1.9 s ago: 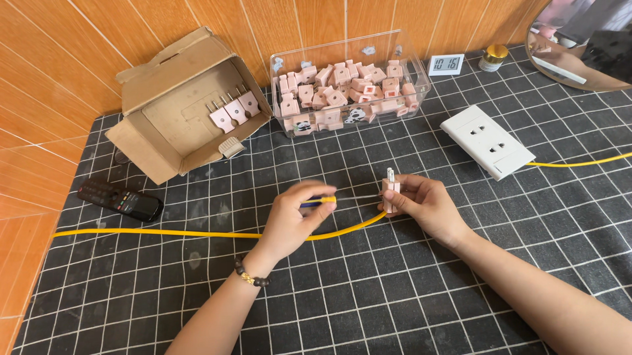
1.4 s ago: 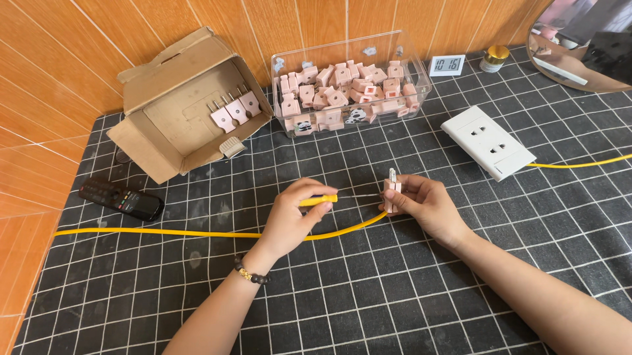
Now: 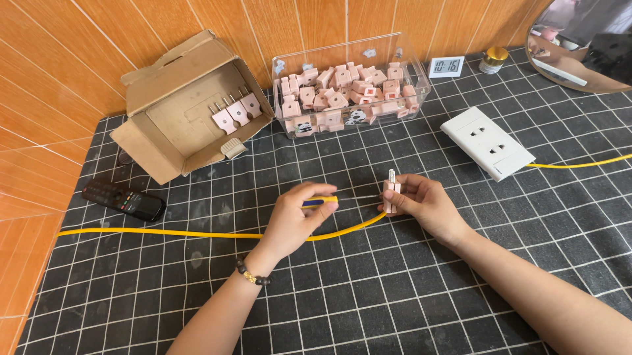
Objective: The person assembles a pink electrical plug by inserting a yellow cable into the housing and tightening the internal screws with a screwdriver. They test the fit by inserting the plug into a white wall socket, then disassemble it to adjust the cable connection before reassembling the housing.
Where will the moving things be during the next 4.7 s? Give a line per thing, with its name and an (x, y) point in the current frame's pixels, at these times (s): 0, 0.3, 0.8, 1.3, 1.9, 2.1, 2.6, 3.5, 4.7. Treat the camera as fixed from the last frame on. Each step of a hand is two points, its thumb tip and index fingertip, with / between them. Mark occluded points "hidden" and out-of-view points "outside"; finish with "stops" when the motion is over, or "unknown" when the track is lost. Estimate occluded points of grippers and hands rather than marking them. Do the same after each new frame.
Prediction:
yellow and blue screwdriver: (331, 199) (331, 203) (328, 197) (343, 240) (344, 241) (348, 247) (339, 238) (338, 223) (339, 200)
pink plug cover half: (387, 196) (387, 194) (395, 191) (396, 190) (397, 188) (396, 186) (432, 154) (420, 148) (420, 148)
pink plug base half: (397, 193) (396, 192) (403, 195) (404, 193) (415, 194) (417, 200) (418, 166) (426, 167) (426, 167)
left hand: (336, 203)/(336, 188) (326, 194)/(332, 201) (331, 205)/(334, 186) (346, 230)/(347, 220) (348, 228)/(347, 221) (352, 232)/(351, 225) (344, 225)/(344, 217) (355, 230)/(343, 184) (332, 204)/(342, 197)
right hand: (383, 193)/(382, 186) (383, 190)/(381, 182) (389, 184)/(390, 188) (393, 180)/(392, 178) (396, 178)/(398, 177) (400, 173)/(407, 177) (417, 157)/(433, 151) (398, 178)/(394, 175) (397, 183)/(396, 182)

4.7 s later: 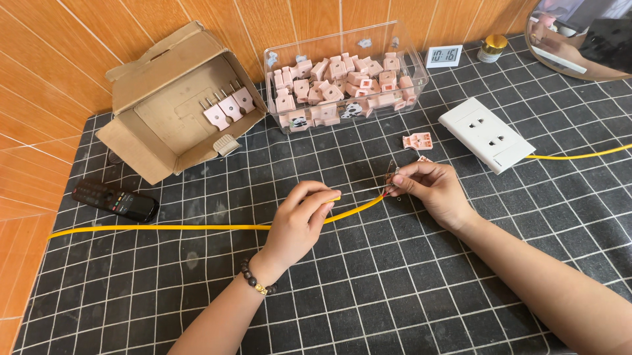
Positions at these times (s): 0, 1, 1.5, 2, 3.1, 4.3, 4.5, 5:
yellow and blue screwdriver: (336, 197) (335, 201) (334, 197) (340, 210) (346, 214) (334, 197) stops
metal plug prong: (390, 171) (387, 173) (387, 172) (384, 171) (371, 171) stops
left hand: (328, 202)/(338, 194) (329, 197)/(335, 196) (334, 200)/(338, 186) (344, 223)/(343, 206) (354, 227)/(350, 210) (329, 200)/(338, 191) (333, 206)/(338, 183) (329, 199)/(334, 189)

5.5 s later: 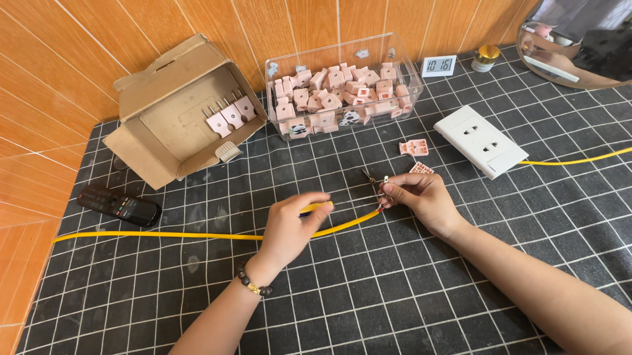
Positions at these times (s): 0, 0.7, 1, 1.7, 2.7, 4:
yellow and blue screwdriver: (327, 205) (340, 222) (338, 221) (321, 207) (352, 240) (350, 240)
yellow cable with stripped end: (225, 237) (225, 235) (225, 232) (205, 221) stops
pink plug base half: (421, 170) (421, 170) (421, 170) (421, 170) (419, 174) (371, 227)
metal plug prong: (385, 182) (390, 183) (391, 182) (379, 194) (366, 237) (363, 229)
left hand: (331, 205)/(331, 198) (341, 228)/(341, 218) (339, 225)/(339, 218) (333, 206)/(327, 208) (348, 229)/(357, 232) (348, 230)/(356, 231)
right hand: (383, 186)/(379, 185) (392, 177)/(382, 184) (392, 176)/(385, 183) (378, 199)/(374, 197) (407, 187)/(434, 171) (363, 242)/(358, 226)

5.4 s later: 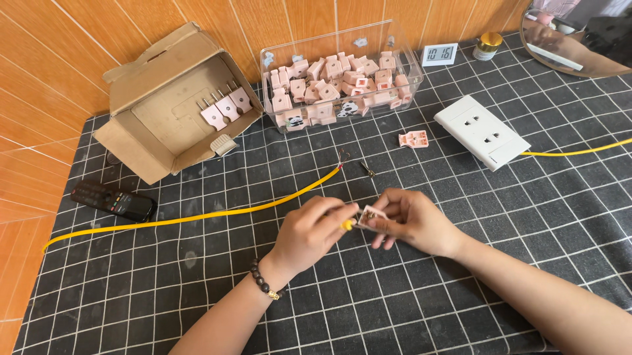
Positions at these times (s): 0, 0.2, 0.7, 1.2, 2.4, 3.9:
yellow and blue screwdriver: (349, 224) (335, 203) (346, 212) (344, 210) stops
pink plug base half: (372, 218) (387, 187) (397, 180) stops
metal plug prong: (365, 216) (380, 180) (384, 171) stops
left hand: (346, 219)/(357, 208) (340, 207)/(339, 179) (344, 219)/(340, 214) (344, 218)/(341, 212) (343, 217)/(343, 200) (338, 218)/(350, 217)
right hand: (370, 227)/(369, 219) (382, 193)/(382, 189) (387, 187)/(390, 178) (388, 184)/(391, 177) stops

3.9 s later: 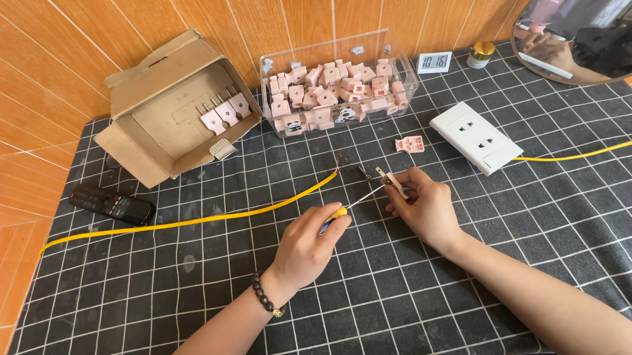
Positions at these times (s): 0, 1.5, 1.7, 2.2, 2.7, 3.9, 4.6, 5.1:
pink plug base half: (393, 183) (382, 204) (380, 205) (371, 214) (369, 219) (386, 193) (392, 183) (394, 183)
metal plug prong: (363, 173) (355, 211) (354, 207) (352, 216) (354, 219) (373, 185) (380, 176) (379, 176)
metal plug prong: (381, 174) (375, 189) (373, 190) (362, 203) (357, 207) (382, 181) (387, 172) (386, 173)
left hand: (336, 221)/(348, 220) (338, 220)/(348, 207) (339, 222)/(348, 213) (339, 222)/(346, 214) (341, 223)/(348, 217) (336, 215)/(332, 197) (337, 220)/(336, 214) (338, 220)/(333, 213)
right hand: (389, 190)/(391, 183) (379, 199)/(367, 206) (376, 201)/(363, 207) (367, 218)/(359, 219) (365, 218)/(354, 222) (381, 194)/(375, 193) (386, 190)/(383, 185) (388, 192)/(389, 187)

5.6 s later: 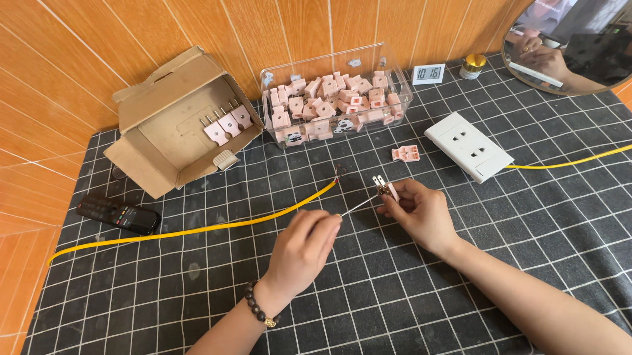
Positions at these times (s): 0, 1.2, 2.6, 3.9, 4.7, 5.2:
yellow and blue screwdriver: (341, 216) (343, 215) (337, 222) (318, 203) (302, 207) (302, 207)
pink plug base half: (390, 191) (388, 193) (393, 187) (400, 168) (378, 204) (381, 200)
metal plug prong: (376, 182) (374, 184) (381, 179) (392, 164) (370, 194) (374, 189)
metal plug prong: (381, 180) (379, 182) (386, 176) (397, 162) (379, 191) (383, 186)
left hand: (338, 227)/(337, 220) (334, 226)/(345, 211) (336, 227)/(342, 217) (315, 212)/(319, 202) (351, 233)/(356, 230) (351, 236)/(350, 233)
right hand: (384, 200)/(385, 195) (379, 200)/(380, 194) (387, 193)/(385, 186) (397, 175)/(404, 167) (373, 206)/(362, 205) (378, 200)/(367, 199)

